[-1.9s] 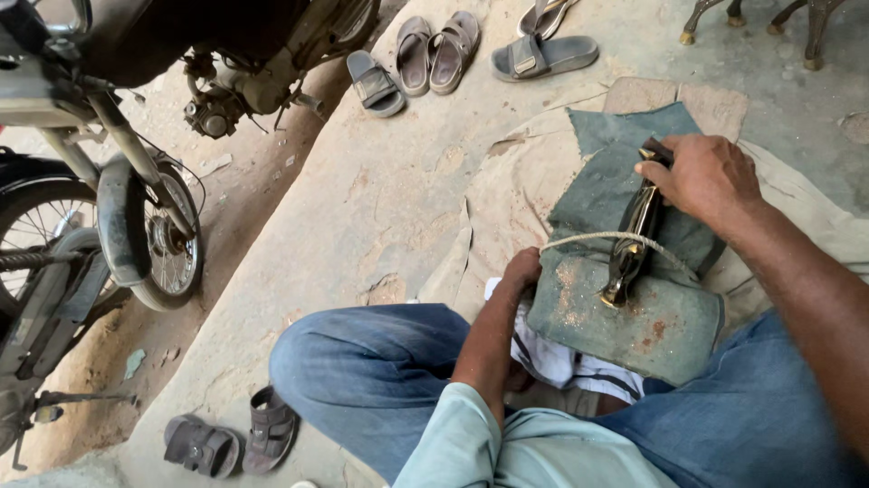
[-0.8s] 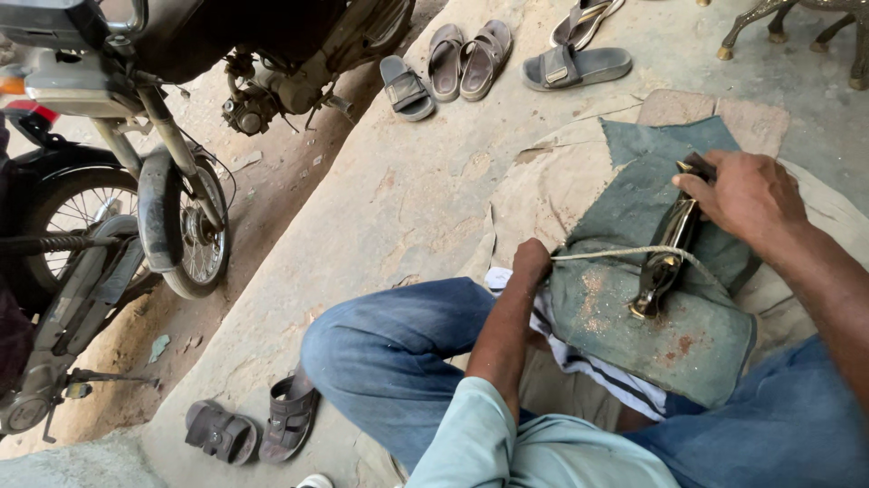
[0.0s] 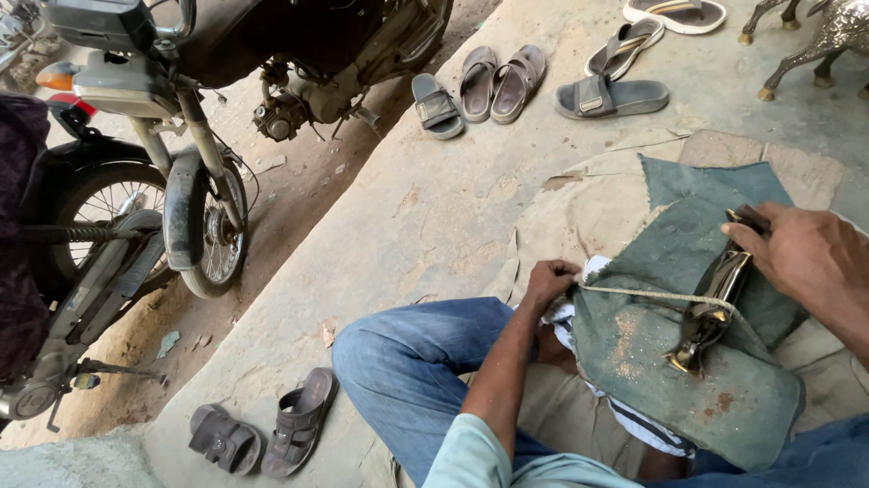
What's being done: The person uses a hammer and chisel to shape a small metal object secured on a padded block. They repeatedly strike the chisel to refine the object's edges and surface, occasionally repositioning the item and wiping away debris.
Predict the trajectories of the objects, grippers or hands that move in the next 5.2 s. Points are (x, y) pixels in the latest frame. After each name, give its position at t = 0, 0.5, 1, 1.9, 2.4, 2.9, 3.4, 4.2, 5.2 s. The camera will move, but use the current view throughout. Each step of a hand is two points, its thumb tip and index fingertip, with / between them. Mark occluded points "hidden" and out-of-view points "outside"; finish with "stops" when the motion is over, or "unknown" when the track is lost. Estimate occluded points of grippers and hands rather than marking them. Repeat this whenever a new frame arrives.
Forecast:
black and brass animal figurine: (717, 289) (674, 294) (707, 273) (684, 290) stops
steel chisel: (751, 218) (727, 223) outside (675, 374) outside (641, 362) (677, 195) (724, 202) (725, 224)
wooden mallet stick: hidden hidden hidden (772, 355) (802, 361) (824, 366) (842, 369) outside outside
pale rope loop: (672, 296) (668, 311) (674, 315) stops
left hand: (586, 266)/(594, 254) (650, 296)/(648, 268) (708, 319)/(705, 230) (644, 403)/(667, 399) outside (600, 347)/(609, 329) (683, 215)/(681, 198) (724, 217)/(727, 176) (723, 227)/(731, 203)
right hand: (729, 231)/(762, 230) (718, 234)/(723, 226) outside/(832, 212) (752, 379)/(699, 360) (791, 478)/(803, 466) outside/(759, 487) (806, 397)/(866, 386) outside outside

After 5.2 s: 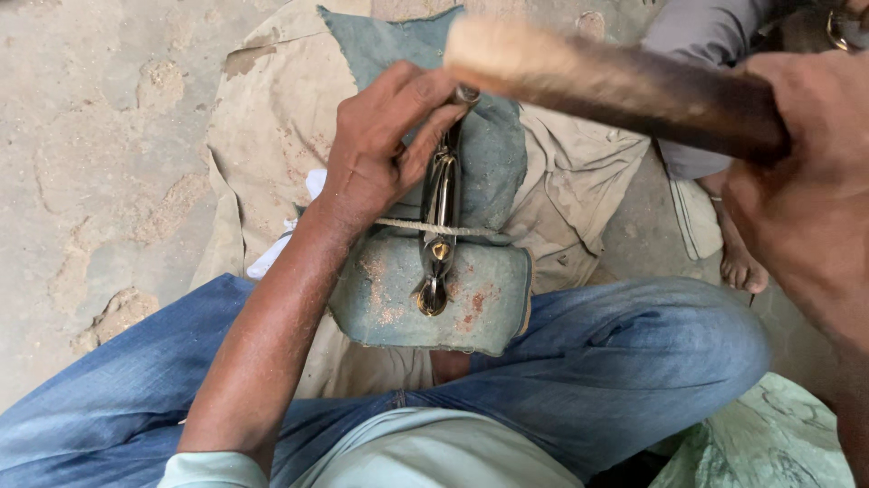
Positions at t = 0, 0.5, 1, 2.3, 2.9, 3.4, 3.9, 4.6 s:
steel chisel: (462, 106) (465, 101) (462, 82) (447, 73) (454, 70) (441, 69) (453, 69) (434, 72)
wooden mallet stick: (618, 88) (632, 74) (768, 61) (633, 18) (762, 4) (728, 6) (676, 20) (666, 22)
left hand: (460, 110)/(462, 73) (461, 113)/(461, 88) (459, 107)/(456, 60) (454, 109)/(442, 52) (450, 111)/(444, 48) (446, 111)/(436, 53) (447, 116)/(445, 50) (437, 117)/(429, 60)
right hand: (721, 146)/(726, 95) (722, 137)/(719, 119) (738, 133)/(744, 87) (719, 60)/(716, 1) (717, 68)/(685, 16) (700, 58)/(680, 9) (694, 71)/(653, 38) (661, 66)/(669, 51)

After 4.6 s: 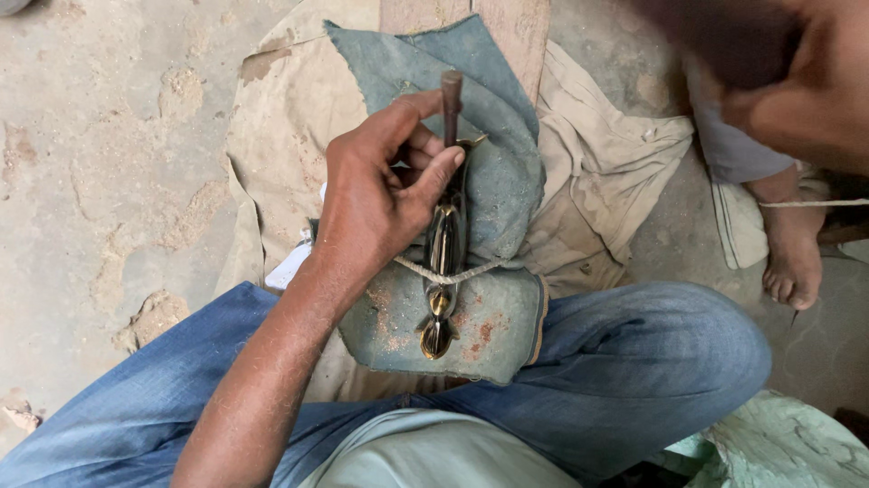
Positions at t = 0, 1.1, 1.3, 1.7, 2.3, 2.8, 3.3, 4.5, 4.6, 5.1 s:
steel chisel: (451, 113) (413, 72) (417, 85) (441, 108) (454, 141) (345, 139) (435, 183) (436, 213) (435, 220) (446, 215)
wooden mallet stick: (720, 30) (733, 43) (750, 57) (754, 39) (657, 100) (803, 56) (827, 208) (762, 210) (833, 207) (817, 210)
left hand: (453, 157)/(446, 101) (435, 113)/(416, 64) (431, 118)/(415, 82) (451, 137)/(422, 75) (462, 155)/(448, 127) (383, 162)/(351, 125) (450, 218)/(428, 162) (445, 238)/(430, 192) (449, 245)/(440, 199) (452, 243)/(440, 195)
right hand: (709, 83)/(721, 64) (679, 112)/(701, 62) (679, 134)/(705, 90) (795, 105)/(823, 56) (855, 180)/(868, 113) (721, 162)/(736, 124) (699, 234)/(775, 154) (693, 282)/(736, 242) (704, 260)/(752, 266) (727, 273)/(774, 218)

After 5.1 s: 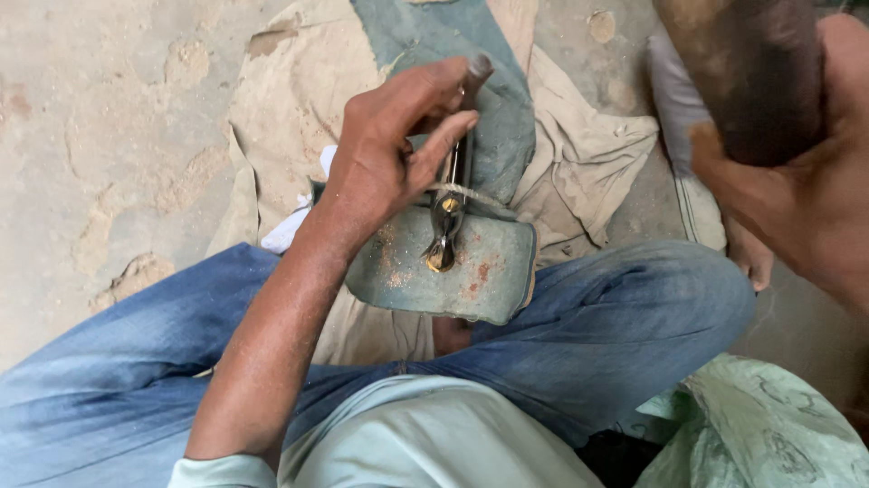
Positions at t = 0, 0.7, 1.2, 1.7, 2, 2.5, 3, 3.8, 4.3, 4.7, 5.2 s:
steel chisel: (471, 87) (466, 93) (474, 98) (466, 85) (472, 83) (474, 86) (466, 81) (468, 89) (461, 91) (474, 101) (468, 108)
wooden mallet stick: (747, 68) (808, 62) (733, 66) (811, 49) (801, 47) (789, 55) (757, 53) (789, 45) (728, 58) (764, 62) (750, 70)
left hand: (474, 118)/(469, 65) (470, 122)/(461, 67) (475, 124)/(469, 65) (470, 124)/(455, 64) (473, 123)/(467, 53) (474, 123)/(469, 68) (469, 123)/(459, 64) (469, 128)/(466, 71) (467, 135)/(453, 86) (472, 139)/(467, 88) (469, 144)/(457, 102)
right hand: (688, 135)/(719, 82) (713, 136)/(725, 83) (702, 105)/(695, 48) (729, 104)/(719, 75) (740, 104)/(733, 75) (735, 88)/(724, 49) (725, 86)/(712, 43) (727, 79)/(716, 59) (718, 97)/(712, 78) (715, 104)/(710, 77) (687, 109)/(682, 73)

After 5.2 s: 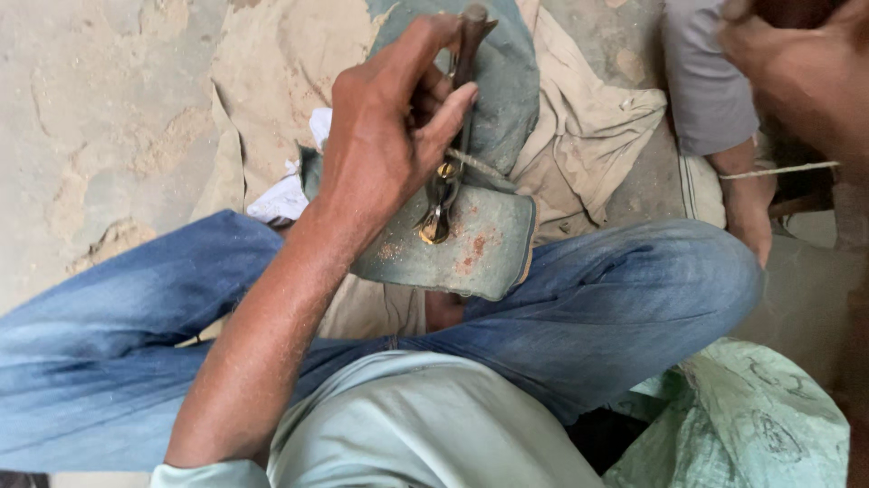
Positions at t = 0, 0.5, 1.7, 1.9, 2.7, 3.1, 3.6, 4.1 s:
black and brass animal figurine: (459, 136) (459, 136) (459, 136) (459, 136) (448, 124) (444, 136) (439, 137) (446, 146)
steel chisel: (468, 49) (480, 60) (467, 67) (465, 68) (405, 135) (410, 139) (403, 130) (409, 139)
wooden mallet stick: (794, 14) (788, 28) outside outside outside outside outside outside
pale rope loop: (463, 157) (463, 157) (463, 157) (463, 157) (452, 144) (450, 130) (457, 109) (461, 121)
left hand: (469, 94)/(457, 40) (475, 101)/(470, 41) (471, 109)/(462, 46) (465, 113)/(458, 54) (425, 146)/(415, 124) (419, 142)/(418, 123) (446, 124)/(436, 77) (457, 143)/(458, 78)
right hand: (716, 61)/(715, 17) (714, 77)/(722, 26) (724, 73)/(708, 16) (696, 28)/outside (433, 56)/(464, 10) (447, 58)/(475, 24) stops

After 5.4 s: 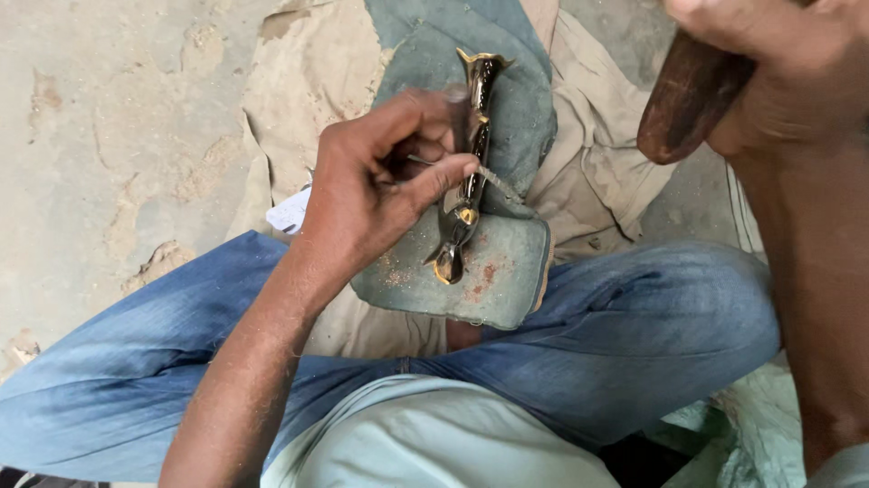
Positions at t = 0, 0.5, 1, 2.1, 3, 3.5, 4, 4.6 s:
black and brass animal figurine: (470, 163) (470, 163) (470, 163) (470, 163) (466, 175) (444, 214) (464, 188) (449, 185)
steel chisel: (459, 125) (501, 130) (515, 138) (377, 81) (463, 53) (414, 95) (473, 70) (448, 80)
wooden mallet stick: (699, 81) (791, 66) (823, 72) (684, 159) (530, 398) stops
left hand: (473, 164)/(459, 127) (494, 177)/(498, 107) (500, 174)/(512, 118) (408, 122)/(403, 97) (496, 88)/(462, 79) (475, 121)/(441, 117) (507, 96)/(475, 92) (499, 99)/(483, 87)
right hand: (659, 17)/(684, 28) (683, 111)/(721, 80) (711, 111)/(734, 80) (628, 251)/(681, 157) (493, 189)/(521, 75) (463, 168)/(511, 77) (530, 56)/(536, 15) (432, 263)/(490, 167)

